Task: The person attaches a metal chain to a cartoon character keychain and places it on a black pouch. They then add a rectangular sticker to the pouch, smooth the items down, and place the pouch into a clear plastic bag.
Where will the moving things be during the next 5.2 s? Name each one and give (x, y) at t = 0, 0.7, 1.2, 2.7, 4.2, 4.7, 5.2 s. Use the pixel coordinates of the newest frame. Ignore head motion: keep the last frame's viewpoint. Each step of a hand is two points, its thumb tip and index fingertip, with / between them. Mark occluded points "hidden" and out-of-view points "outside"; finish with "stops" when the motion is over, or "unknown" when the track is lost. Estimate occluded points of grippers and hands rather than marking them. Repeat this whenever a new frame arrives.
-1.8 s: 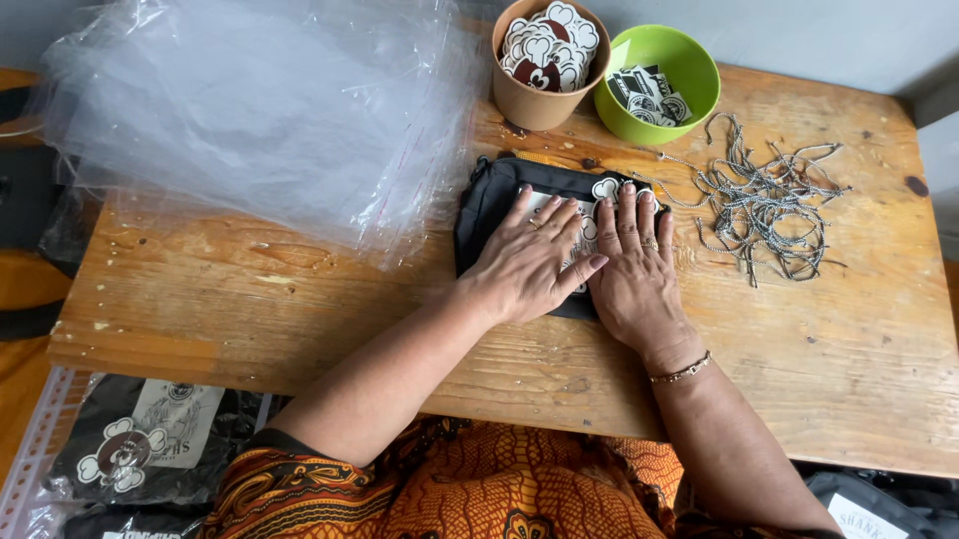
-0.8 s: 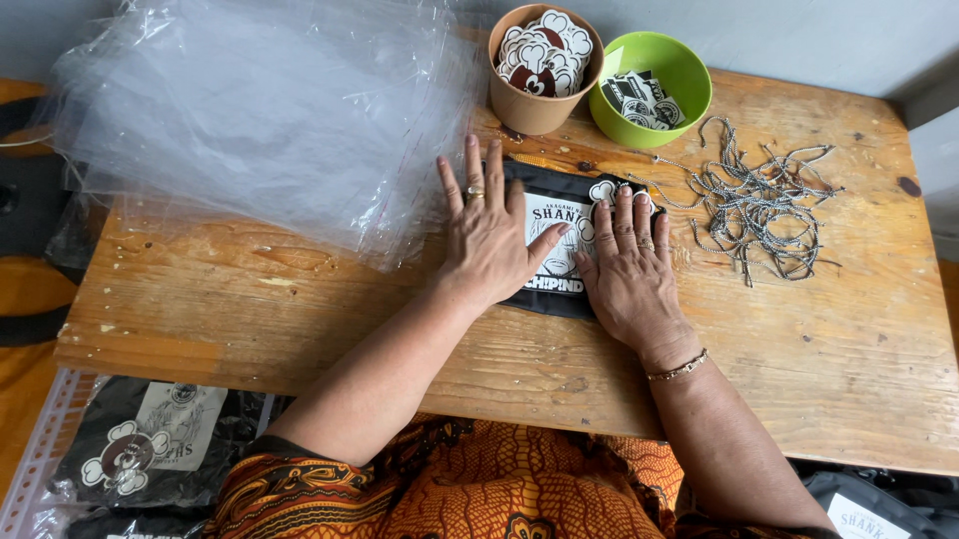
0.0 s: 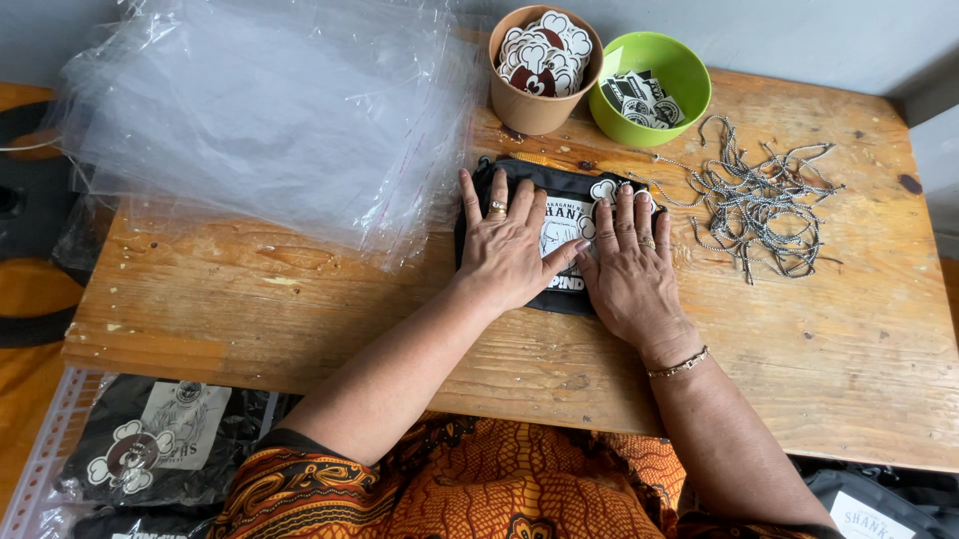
black pouch with white portrait label: (557, 237) (557, 237) (564, 234) (569, 243) (586, 242) (592, 242) (598, 247)
cartoon skull and crossbones tag: (620, 213) (620, 213) (620, 213) (620, 213) (653, 226) stops
rectangular CHIPIND sticker: (553, 281) (553, 281) (553, 281) (553, 281) (579, 291) (583, 288) (590, 295)
left hand: (584, 239)/(542, 196) (575, 217)/(528, 182) (559, 200)/(529, 188) (577, 222)/(551, 199) (526, 199)/(497, 167) (533, 198)/(510, 175) (555, 210)/(532, 185)
right hand: (573, 251)/(601, 202) (575, 253)/(601, 202) (575, 255)/(608, 211) (576, 229)/(595, 199) (580, 227)/(602, 202) (583, 228)/(601, 202) (588, 227)/(602, 202)

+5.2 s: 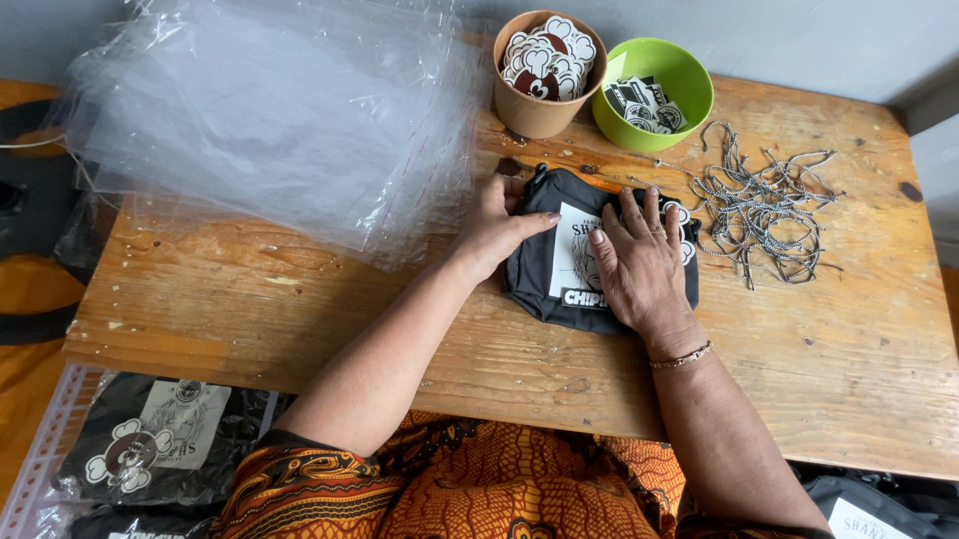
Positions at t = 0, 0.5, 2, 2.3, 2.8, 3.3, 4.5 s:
black pouch with white portrait label: (601, 252) (611, 248) (615, 249) (611, 249) (600, 252) (595, 253) (584, 243)
left hand: (559, 214)/(535, 190) (576, 231)/(572, 201) (587, 224)/(571, 225) (565, 231)/(549, 233) (537, 233)/(520, 219) (577, 254)/(589, 206) (558, 245)/(563, 203)
right hand: (591, 232)/(605, 207) (591, 231)/(608, 205) (595, 226)/(611, 206) (595, 226)/(611, 204) (599, 227)/(611, 208) (607, 228)/(633, 197) (602, 242)/(631, 190)

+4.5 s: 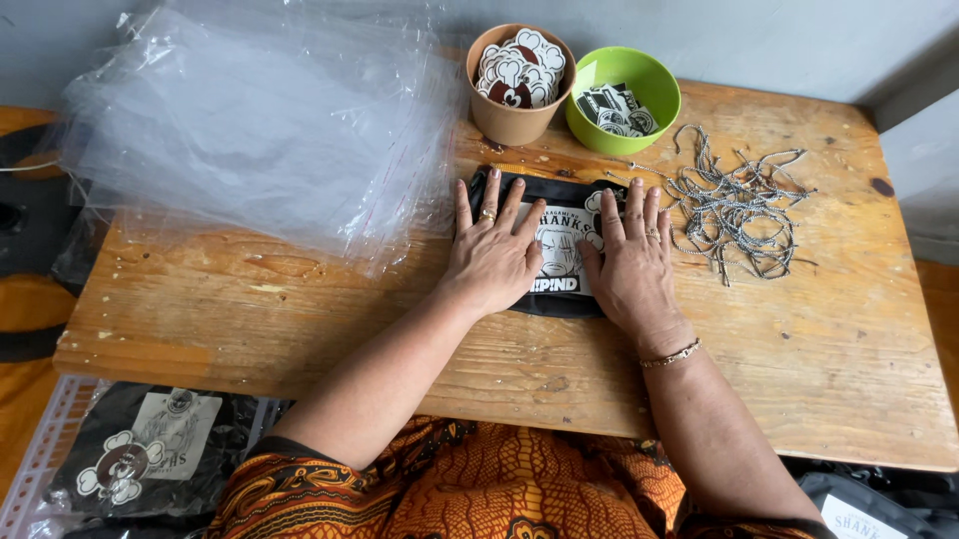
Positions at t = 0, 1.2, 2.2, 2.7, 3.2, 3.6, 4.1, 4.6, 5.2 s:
left hand: (535, 245)/(541, 205) (536, 246)/(540, 205) (539, 245)/(541, 202) (539, 230)/(533, 206) (532, 282)/(528, 210) (532, 281)/(528, 211) (537, 279)/(528, 212) (544, 258)/(528, 214) (538, 235)/(531, 214)
right hand: (580, 243)/(606, 191) (578, 254)/(593, 209) (549, 261)/(562, 220) (571, 260)/(571, 245) (560, 288)/(564, 280) (563, 292)/(568, 284) (558, 285)/(562, 270) (568, 268)/(571, 261) (552, 261)/(574, 229)

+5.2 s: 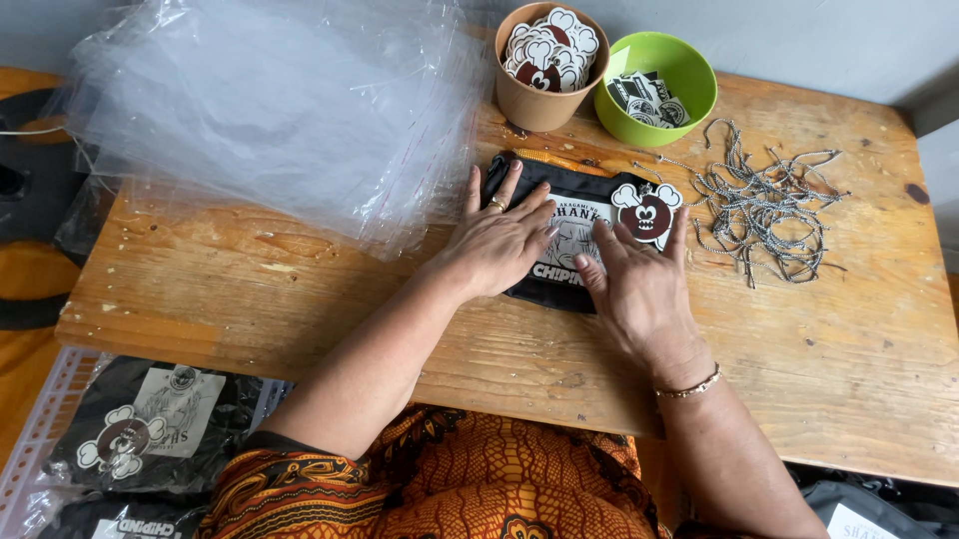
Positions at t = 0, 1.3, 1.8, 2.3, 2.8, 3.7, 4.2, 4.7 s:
cartoon skull and crossbones tag: (646, 216) (620, 210) (628, 216) (631, 216) (631, 218) (631, 218) (631, 218) (649, 218)
left hand: (560, 225)/(552, 204) (547, 238)/(553, 205) (549, 238)/(552, 205) (549, 236)/(553, 204) (540, 220)/(533, 195) (569, 206)/(528, 180) (574, 216)/(558, 196) (555, 229)/(558, 196)
right hand: (575, 253)/(596, 221) (596, 240)/(617, 199) (616, 240)/(619, 233) (593, 237)/(607, 224) (554, 259)/(562, 225) (552, 256)/(561, 220) (557, 256)/(555, 219) (556, 250)/(561, 229)

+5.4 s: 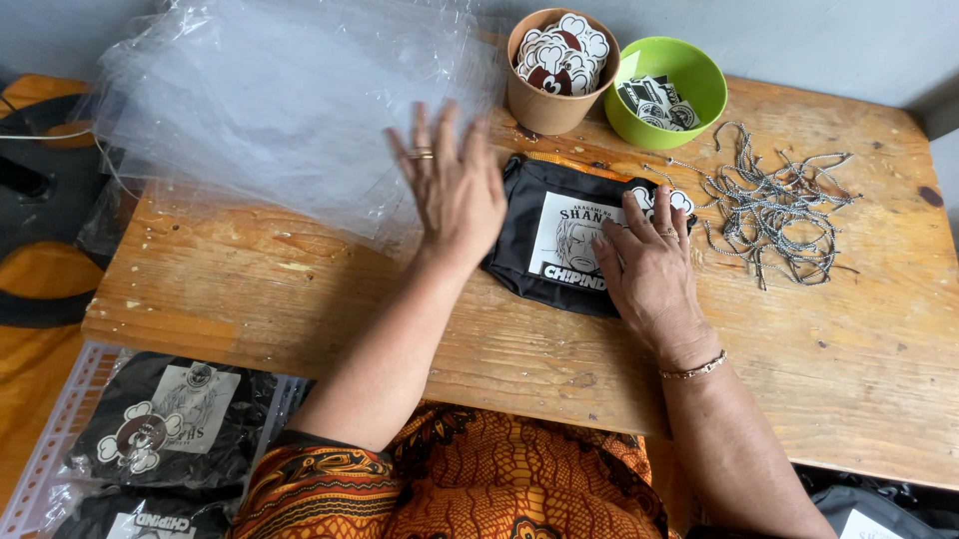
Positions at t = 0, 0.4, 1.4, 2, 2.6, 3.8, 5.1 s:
clear plastic bag: hidden (316, 117) (532, 156) (619, 158) (613, 150) (552, 205) (528, 209)
left hand: (488, 150)/(483, 125) (438, 165)/(400, 124) (600, 249)/(591, 246) (619, 324)/(601, 241) (587, 234)/(581, 240) (610, 252)/(593, 231) (470, 165)/(444, 108)
right hand: (595, 240)/(604, 224) (590, 245)/(605, 224) (625, 227)/(622, 210) (718, 199)/(693, 212) (656, 264)/(641, 186) (551, 286)/(567, 237) (640, 218)/(648, 200)

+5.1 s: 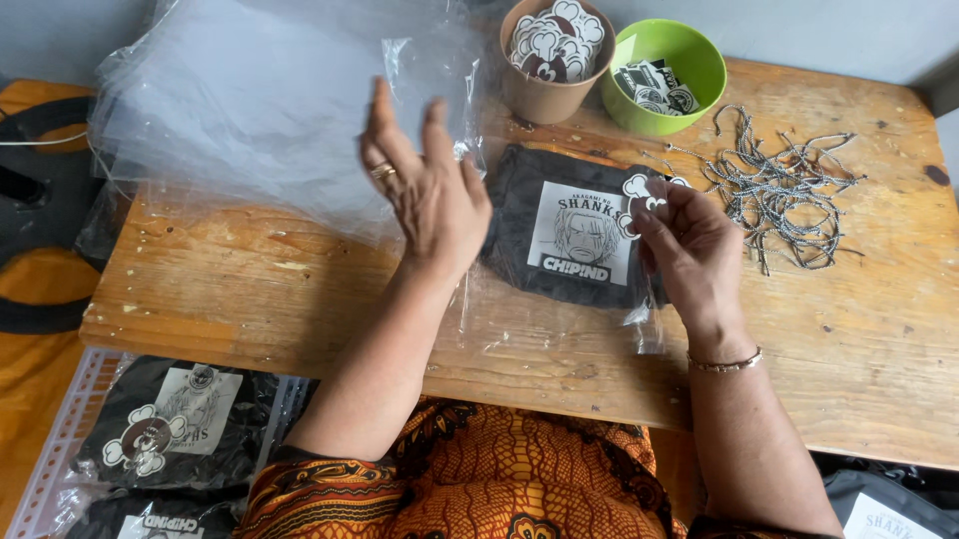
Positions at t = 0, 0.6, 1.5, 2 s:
clear plastic bag: (524, 202) (503, 199) (464, 158) (394, 132)
left hand: (464, 158)/(435, 102) (611, 378)/(611, 255) (629, 311)/(580, 184) (520, 197)/(498, 159)
right hand: (638, 207)/(646, 188) (628, 201)/(651, 150) (591, 186)/(590, 170) (630, 168)/(632, 142)

